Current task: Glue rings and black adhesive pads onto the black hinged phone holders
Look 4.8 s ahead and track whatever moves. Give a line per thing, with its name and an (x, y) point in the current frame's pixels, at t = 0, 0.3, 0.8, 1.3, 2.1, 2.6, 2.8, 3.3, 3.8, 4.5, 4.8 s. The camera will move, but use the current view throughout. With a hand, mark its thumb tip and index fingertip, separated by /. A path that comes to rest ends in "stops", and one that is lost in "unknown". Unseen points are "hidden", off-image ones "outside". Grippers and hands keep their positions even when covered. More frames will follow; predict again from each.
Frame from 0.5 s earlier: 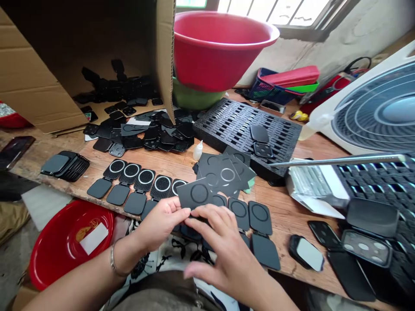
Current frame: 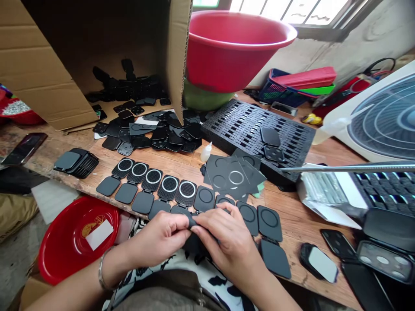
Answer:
black adhesive pad with embossed ring: (198, 207) (191, 214) (191, 197) (192, 179) (186, 191) (186, 192) (186, 192) (186, 192) (188, 183) (187, 192) (186, 191)
black and white pad backing sheet: (191, 221) (186, 219) (174, 239) (184, 238) (187, 233) (187, 233) (187, 233) (187, 233) (187, 234) (191, 237) (190, 235)
left hand: (190, 232)/(172, 239) (193, 238)/(192, 239) (169, 237)/(169, 237) (170, 239)/(178, 245) (176, 238)/(185, 228) (175, 238)/(184, 227) (175, 238)/(184, 228) (177, 236)/(184, 227) (178, 238)/(185, 225) (180, 240)/(186, 231) (179, 241)/(185, 231)
right hand: (200, 223)/(195, 226) (197, 227)/(189, 228) (196, 215)/(196, 190) (201, 174)/(206, 176) (189, 182)/(192, 184) (190, 182)/(192, 184) (191, 183)/(192, 184) (192, 183)/(191, 185) (195, 176)/(197, 178) (192, 184)/(196, 184) (190, 182)/(191, 183)

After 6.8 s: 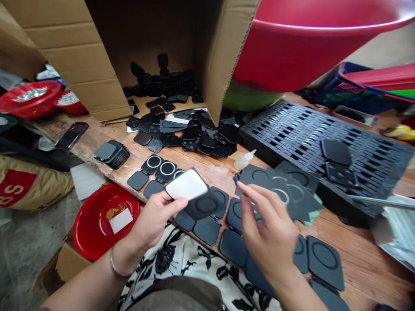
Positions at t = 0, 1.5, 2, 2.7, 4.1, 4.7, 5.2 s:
black adhesive pad with embossed ring: (204, 205) (200, 197) (200, 225) (196, 189) stops
left hand: (193, 202)/(191, 205) (176, 252)/(183, 238) (184, 222)/(179, 233) (179, 227)/(197, 215) (189, 230)/(198, 210) (189, 234)/(199, 209) (199, 232)/(211, 211)
right hand: (234, 202)/(225, 186) (219, 228)/(214, 207) (218, 215)/(208, 204) (199, 182)/(201, 180) (203, 185)/(200, 183) (202, 193)/(195, 182) (268, 199)/(261, 177)

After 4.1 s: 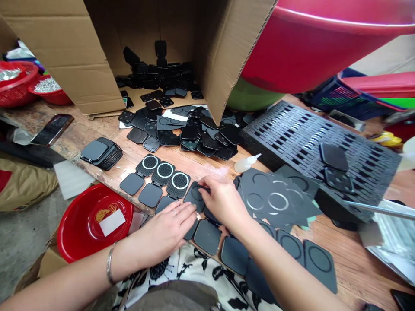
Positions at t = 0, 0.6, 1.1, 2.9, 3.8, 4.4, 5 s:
black adhesive pad with embossed ring: hidden hidden hidden (180, 240) (203, 198) (183, 196) (192, 172)
black and white pad backing sheet: hidden hidden (259, 191) (199, 194) hidden hidden hidden
left hand: (189, 239)/(199, 217) (189, 242)/(199, 215) (201, 243)/(214, 220) (201, 205)/(199, 209) unknown
right hand: (203, 189)/(200, 187) (203, 198)/(195, 186) (269, 204)/(263, 181) (206, 244)/(203, 222) (224, 215)/(218, 204) (185, 231)/(186, 218) (203, 172)/(201, 174)

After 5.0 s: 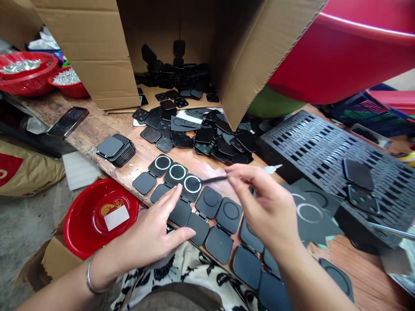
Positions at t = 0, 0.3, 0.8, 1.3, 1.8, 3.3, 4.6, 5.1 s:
black adhesive pad with embossed ring: (215, 179) (193, 184) (191, 186) stops
left hand: (190, 231)/(185, 192) (187, 237)/(192, 210) (186, 236)/(194, 211) (187, 235)/(196, 211) (187, 235)/(195, 211) (189, 231)/(194, 209) (174, 207)/(175, 192) (174, 206)/(176, 193)
right hand: (226, 180)/(223, 181) (198, 177)/(202, 175) (196, 179)/(198, 179) (197, 179)/(199, 180) (196, 180)/(199, 181) (213, 176)/(202, 169) (181, 165)/(184, 169) (182, 165)/(184, 169)

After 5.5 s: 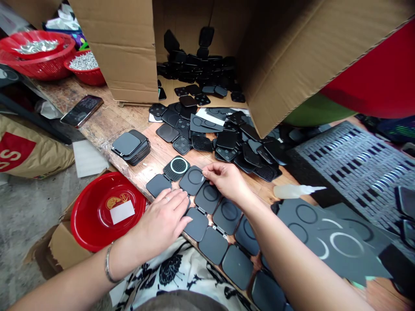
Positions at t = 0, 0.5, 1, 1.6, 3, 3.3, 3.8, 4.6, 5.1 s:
black adhesive pad with embossed ring: hidden hidden hidden hidden (302, 212) (301, 211) (390, 262) (262, 215) (204, 195)
black and white pad backing sheet: hidden hidden hidden hidden (294, 220) (290, 214) (329, 233) (325, 220) (302, 216)
left hand: (190, 216)/(194, 201) (190, 216)/(193, 201) (189, 217)/(192, 201) (188, 217)/(192, 200) (291, 256)/(289, 231) (298, 246)/(300, 228) (407, 282)/(375, 255) outside/(404, 280) (202, 225)/(209, 205)
right hand: (202, 172)/(202, 176) (202, 172)/(203, 175) (202, 172)/(202, 176) (203, 172)/(201, 176) (305, 226)/(315, 211) (304, 227)/(310, 198) outside outside (219, 193)/(214, 188)

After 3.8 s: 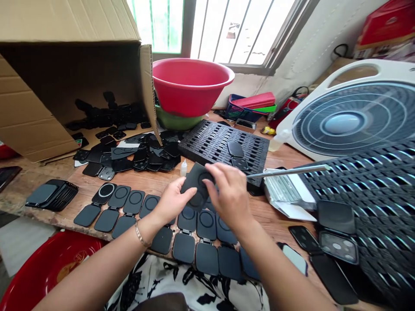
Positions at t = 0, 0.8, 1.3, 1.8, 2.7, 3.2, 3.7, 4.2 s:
black adhesive pad with embossed ring: (205, 182) (149, 192) (113, 198) (105, 191) (108, 192) (109, 192) (107, 193) (102, 193)
left hand: (200, 187)/(201, 183) (199, 186)/(204, 187) (107, 216)/(114, 202) (81, 230)/(99, 208) (88, 219)/(100, 206) (88, 221)/(101, 209) stops
right hand: (208, 179)/(203, 170) (218, 193)/(212, 185) (113, 191)/(120, 191) (104, 184)/(113, 185) (112, 184)/(114, 186) (114, 184)/(115, 186) (114, 184)/(116, 186) (112, 186)/(107, 185)

